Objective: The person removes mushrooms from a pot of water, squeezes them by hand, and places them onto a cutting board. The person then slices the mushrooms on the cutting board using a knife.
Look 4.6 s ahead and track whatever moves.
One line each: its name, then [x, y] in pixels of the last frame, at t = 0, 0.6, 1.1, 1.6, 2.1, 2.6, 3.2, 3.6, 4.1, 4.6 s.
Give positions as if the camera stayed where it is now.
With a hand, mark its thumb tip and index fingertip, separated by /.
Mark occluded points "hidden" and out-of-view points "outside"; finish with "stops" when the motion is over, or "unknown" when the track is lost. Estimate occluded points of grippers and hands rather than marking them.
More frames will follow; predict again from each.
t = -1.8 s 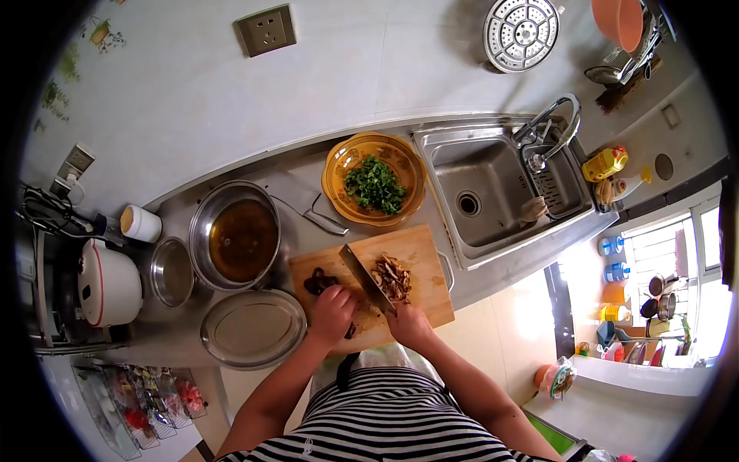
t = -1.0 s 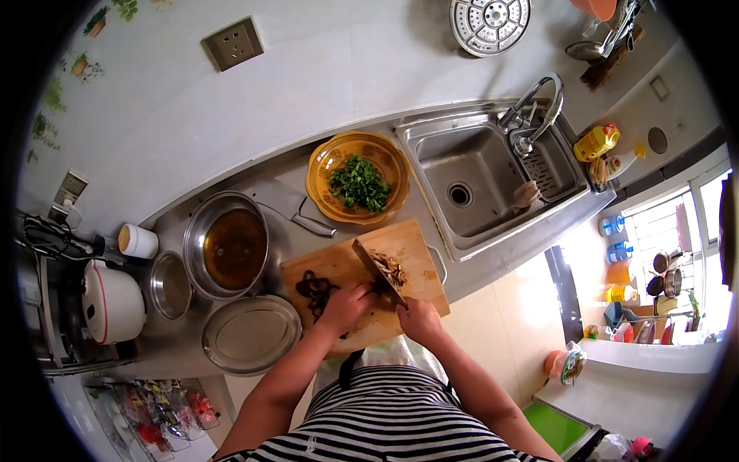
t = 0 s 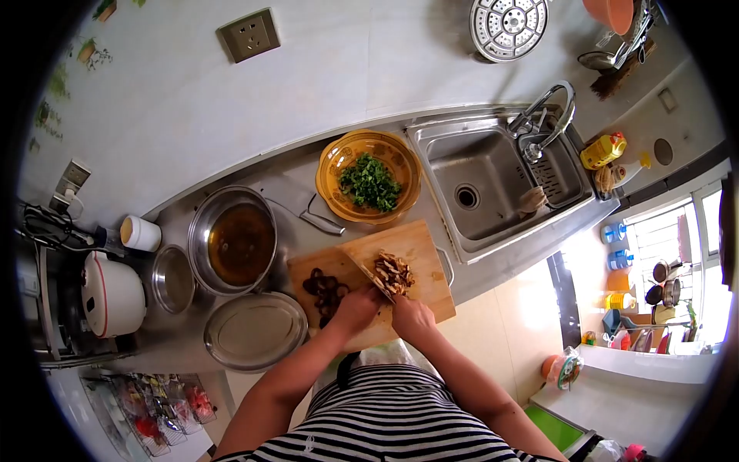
steel cleaver: [369, 275] [365, 274] [367, 277] [368, 272] [365, 268] [364, 275] [362, 276] [353, 268] [375, 277] [386, 272]
left hand: [377, 303]/[385, 295] [375, 304]/[384, 296] [374, 304]/[379, 297] [371, 306]/[378, 297] [370, 306]/[378, 297] [368, 308]/[376, 300] [367, 311]/[372, 303] [352, 310]/[357, 300] [355, 300]/[356, 291] [361, 300]/[355, 284]
right hand: [397, 307]/[396, 304] [394, 305]/[396, 304] [392, 306]/[393, 303] [389, 304]/[394, 303] [386, 302]/[391, 303] [384, 307]/[390, 307] [383, 309]/[388, 307] [373, 301]/[380, 303] [387, 310]/[396, 312] [398, 305]/[405, 309]

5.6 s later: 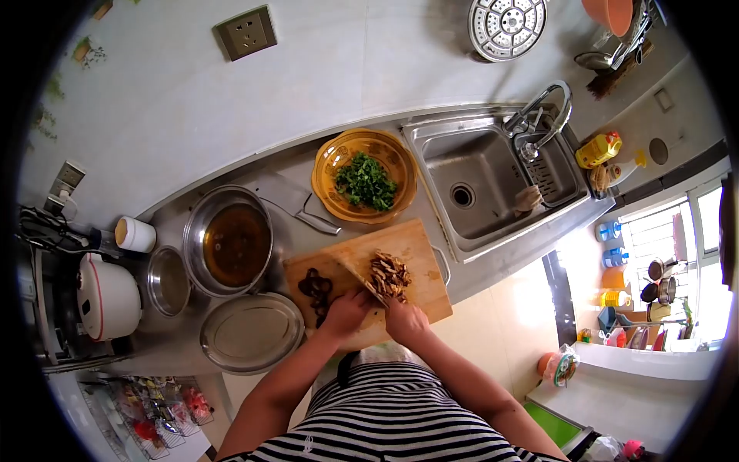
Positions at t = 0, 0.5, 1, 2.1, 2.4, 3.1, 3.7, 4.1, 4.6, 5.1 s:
steel cleaver: [363, 280] [364, 285] [360, 277] [355, 280] [358, 284] [351, 278] [349, 277] [366, 284] [383, 275] [379, 287]
left hand: [367, 308]/[376, 298] [365, 308]/[375, 297] [360, 309]/[369, 299] [358, 312]/[368, 300] [358, 310]/[368, 299] [356, 314]/[364, 307] [355, 317]/[363, 309] [330, 296]/[327, 279] [364, 302]/[364, 291] [365, 304]/[365, 289]
right hand: [390, 314]/[391, 311] [392, 319]/[393, 315] [385, 310]/[386, 307] [381, 316]/[385, 314] [383, 318]/[388, 320] [373, 315]/[378, 313] [372, 315]/[378, 314] [382, 318]/[390, 319] [398, 310]/[403, 313] [400, 320]/[403, 321]

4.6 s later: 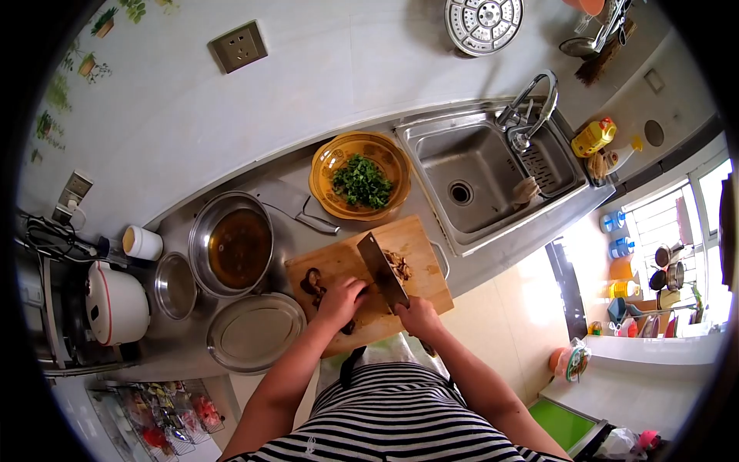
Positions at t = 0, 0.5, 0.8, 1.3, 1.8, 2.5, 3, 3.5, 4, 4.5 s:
steel cleaver: [382, 271] [378, 282] [366, 284] [361, 274] [359, 278] [350, 272] [354, 280] [357, 283] [353, 275] [355, 282]
right hand: [398, 305]/[404, 308] [399, 314]/[403, 315] [399, 317]/[401, 314] [390, 305]/[390, 302] [388, 309]/[388, 305] [380, 304]/[382, 300] [382, 309]/[385, 307] [384, 312]/[388, 311] [376, 306]/[382, 307] [381, 315]/[387, 321]

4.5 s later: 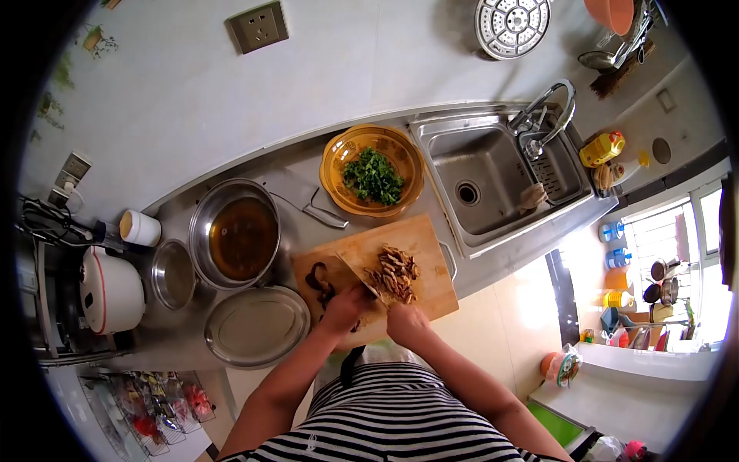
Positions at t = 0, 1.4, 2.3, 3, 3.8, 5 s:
steel cleaver: [363, 280] [353, 267] [386, 269] [371, 276] [364, 272] [354, 270]
left hand: [363, 304]/[374, 294] [360, 307]/[367, 298] [350, 304]/[351, 292] [373, 302]/[380, 295] [368, 302]/[377, 295] [361, 307]/[368, 299]
right hand: [388, 314]/[393, 320] [374, 301]/[381, 301] [399, 304]/[405, 306] [395, 307]/[397, 306] [387, 305]/[393, 307] [377, 304]/[382, 304]

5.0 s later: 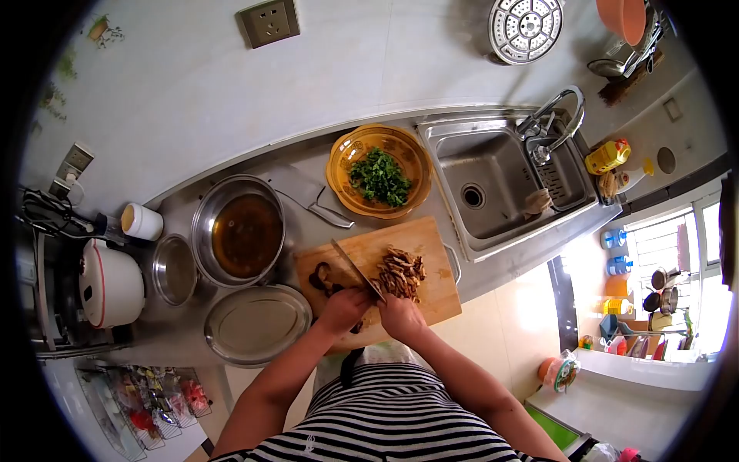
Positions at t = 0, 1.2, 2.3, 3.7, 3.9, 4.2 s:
steel cleaver: [359, 271] [382, 273] [360, 272] [353, 272] [359, 276] [385, 272]
left hand: [364, 308]/[372, 301] [354, 304]/[360, 292] [364, 307]/[373, 299] [358, 310]/[365, 304] [345, 304]/[351, 292] [356, 299]/[363, 289]
right hand: [381, 306]/[386, 306] [395, 308]/[402, 311] [384, 307]/[388, 308] [372, 307]/[379, 309] [377, 313]/[386, 315] [396, 307]/[402, 311]

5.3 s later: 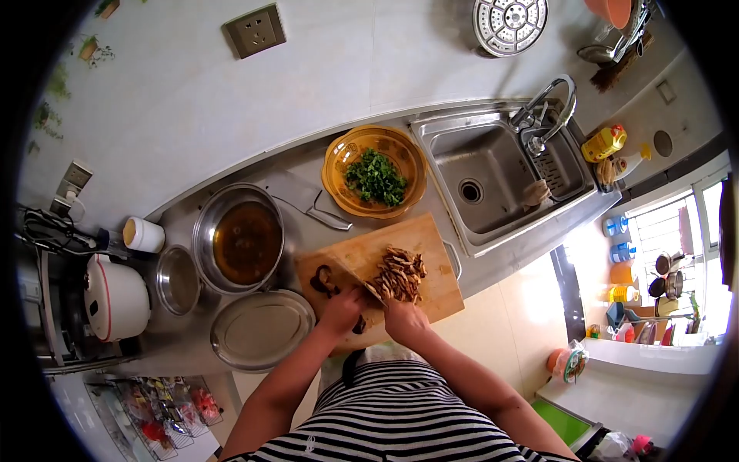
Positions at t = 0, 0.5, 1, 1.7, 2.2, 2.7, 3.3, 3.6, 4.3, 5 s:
steel cleaver: [358, 281] [359, 285] [356, 283] [348, 280] [351, 287] [379, 276] [375, 284] [371, 290] [365, 287] [359, 287]
left hand: [362, 305]/[367, 297] [360, 307]/[368, 298] [358, 309]/[368, 296] [356, 313]/[365, 305] [355, 321]/[357, 309] [367, 324]/[369, 307] [365, 313]/[371, 298] [366, 311]/[375, 301] stops

